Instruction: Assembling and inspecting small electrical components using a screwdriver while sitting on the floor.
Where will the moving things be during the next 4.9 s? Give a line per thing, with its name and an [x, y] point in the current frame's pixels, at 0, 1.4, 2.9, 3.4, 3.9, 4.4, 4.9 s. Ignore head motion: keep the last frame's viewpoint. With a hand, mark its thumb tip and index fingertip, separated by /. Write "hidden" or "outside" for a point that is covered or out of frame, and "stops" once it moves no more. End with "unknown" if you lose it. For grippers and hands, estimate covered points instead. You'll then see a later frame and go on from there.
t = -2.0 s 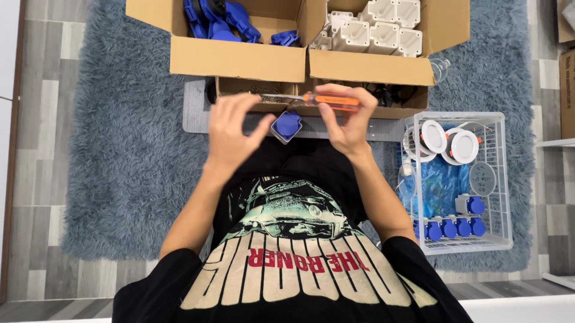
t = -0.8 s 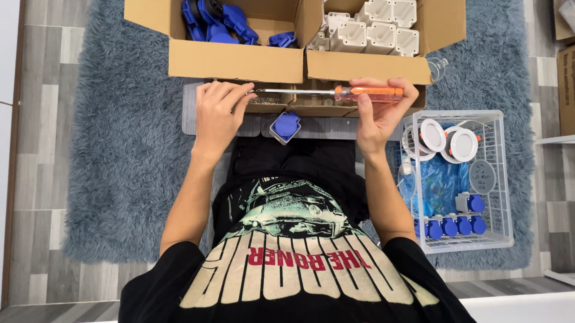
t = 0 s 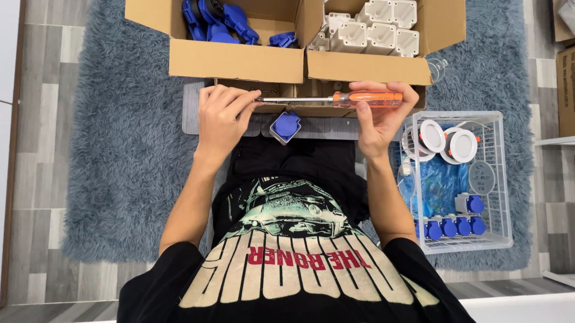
orange-handled screwdriver: [335, 100] [323, 102] [319, 96] [317, 107] [319, 98] stops
small metal screw: [259, 100] [294, 124] hidden hidden hidden hidden hidden
left hand: [260, 99]/[261, 93] [286, 141]/[287, 118] stops
right hand: [361, 99]/[392, 86] [328, 102]/[341, 65] [298, 94]/[317, 58] [326, 117]/[312, 81] [296, 94]/[318, 53] [316, 105]/[314, 68] [308, 103]/[306, 59]

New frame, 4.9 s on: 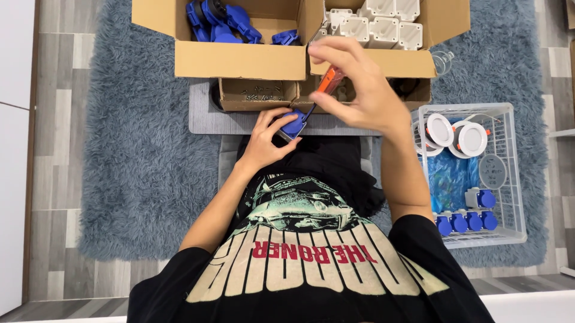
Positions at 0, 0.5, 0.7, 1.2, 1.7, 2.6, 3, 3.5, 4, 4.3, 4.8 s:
orange-handled screwdriver: [323, 90] [325, 90] [325, 94] [323, 100] [324, 96] [323, 90] [328, 93] [321, 77] [310, 84] [312, 85] [336, 85]
left hand: [297, 138]/[296, 116] [297, 138]/[297, 116] [297, 139]/[296, 117] [299, 138]/[298, 115] [297, 139]/[296, 116] [299, 142]/[296, 115] [305, 141]/[296, 117] [294, 140]/[294, 117] [301, 132]/[289, 114] [296, 128]/[285, 112] [269, 91]/[261, 77]
right hand: [313, 96]/[310, 52] [312, 93]/[316, 61] [300, 89]/[318, 59] [327, 106]/[311, 73] [302, 98]/[316, 60] [314, 90]/[324, 54] [321, 89]/[337, 53] [328, 78]/[349, 55] [307, 85]/[322, 70] [315, 83]/[327, 67] [366, 80]/[387, 66]

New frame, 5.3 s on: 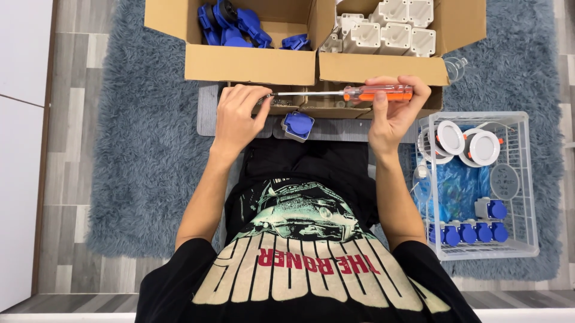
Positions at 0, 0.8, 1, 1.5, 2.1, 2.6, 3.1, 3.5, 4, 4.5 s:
orange-handled screwdriver: [346, 93] [343, 97] [342, 99] [345, 102] [368, 103] [364, 95] [353, 93] [349, 97] [347, 97] [336, 91]
small metal screw: [271, 94] [271, 96] [271, 95] [272, 97] [296, 124] [316, 121] [312, 120] [312, 121] [312, 123] [311, 118]
left hand: [270, 95]/[272, 92] [270, 96]/[269, 96] [271, 95]/[269, 95] [271, 96]/[273, 93] [299, 129]/[297, 120] [309, 146]/[306, 123] [308, 141]/[305, 122] stops
right hand: [380, 91]/[400, 78] [373, 96]/[394, 84] [372, 100]/[393, 88] [374, 107]/[395, 95] [390, 96]/[439, 67] [377, 82]/[406, 53] [363, 80]/[387, 50] [358, 87]/[381, 55] [358, 91]/[377, 64] [346, 86]/[355, 50]

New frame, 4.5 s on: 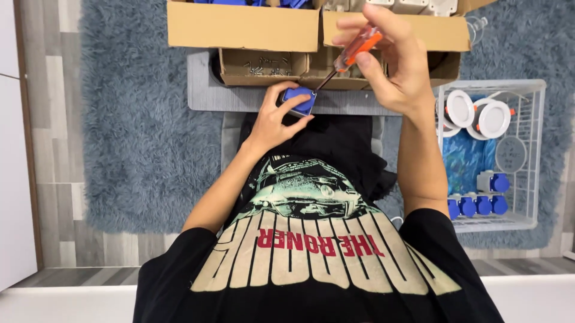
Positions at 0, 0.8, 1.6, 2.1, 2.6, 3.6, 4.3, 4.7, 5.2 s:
orange-handled screwdriver: [344, 61] [338, 61] [340, 53] [340, 59] [342, 70] [338, 64] [336, 69] stops
right hand: [355, 55]/[369, 10] [346, 67]/[335, 10] [330, 56]/[336, 0] [326, 64]/[338, 20] [359, 76]/[337, 18] [330, 68]/[340, 31] [337, 78]/[332, 28] [308, 58]/[336, 22] [343, 83]/[337, 32]

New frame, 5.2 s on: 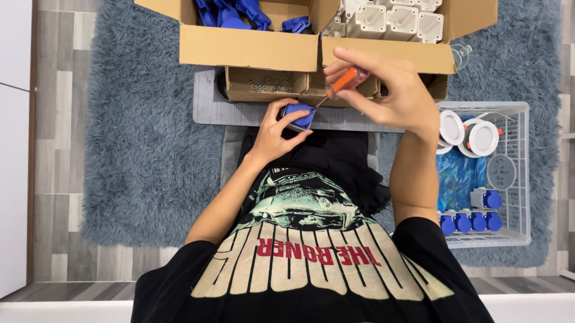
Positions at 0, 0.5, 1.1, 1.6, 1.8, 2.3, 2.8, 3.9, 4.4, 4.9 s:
right hand: [341, 98]/[336, 53] [310, 87]/[335, 41] [320, 82]/[333, 51] [340, 104]/[325, 63] [325, 88]/[330, 52] [343, 97]/[331, 44] [317, 79]/[330, 40] [330, 92]/[333, 53] [330, 89]/[343, 43] [368, 85]/[398, 62]

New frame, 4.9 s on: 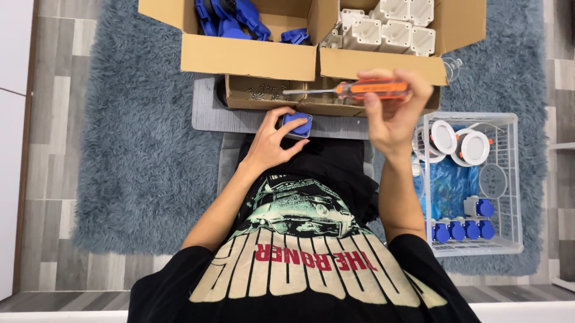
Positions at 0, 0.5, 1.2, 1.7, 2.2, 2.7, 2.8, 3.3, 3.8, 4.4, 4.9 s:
orange-handled screwdriver: [346, 90] [321, 90] [332, 92] [349, 97] [354, 96] [356, 98] [358, 100] [369, 102] [385, 95] [352, 90] [347, 84]
small metal screw: hidden hidden hidden [275, 91] [277, 89] [280, 93] [279, 97] [290, 116] [327, 116] [318, 113] [318, 115]
left hand: [307, 140]/[306, 120] [306, 137]/[299, 114] [300, 124]/[288, 102] [279, 93]/[277, 83] [277, 89]/[278, 85] [278, 95]/[280, 90] [278, 98]/[280, 94] [290, 125]/[289, 116] [311, 143]/[309, 113] [306, 137]/[305, 116] [306, 137]/[305, 117]
right hand: [366, 91]/[395, 69] [320, 94]/[336, 83] [337, 94]/[355, 81] [380, 101]/[402, 91] [385, 101]/[408, 90] [398, 103]/[419, 91] [399, 102]/[422, 90] [401, 98]/[439, 72] [408, 81]/[443, 61] [359, 87]/[380, 52] [333, 82]/[362, 48]

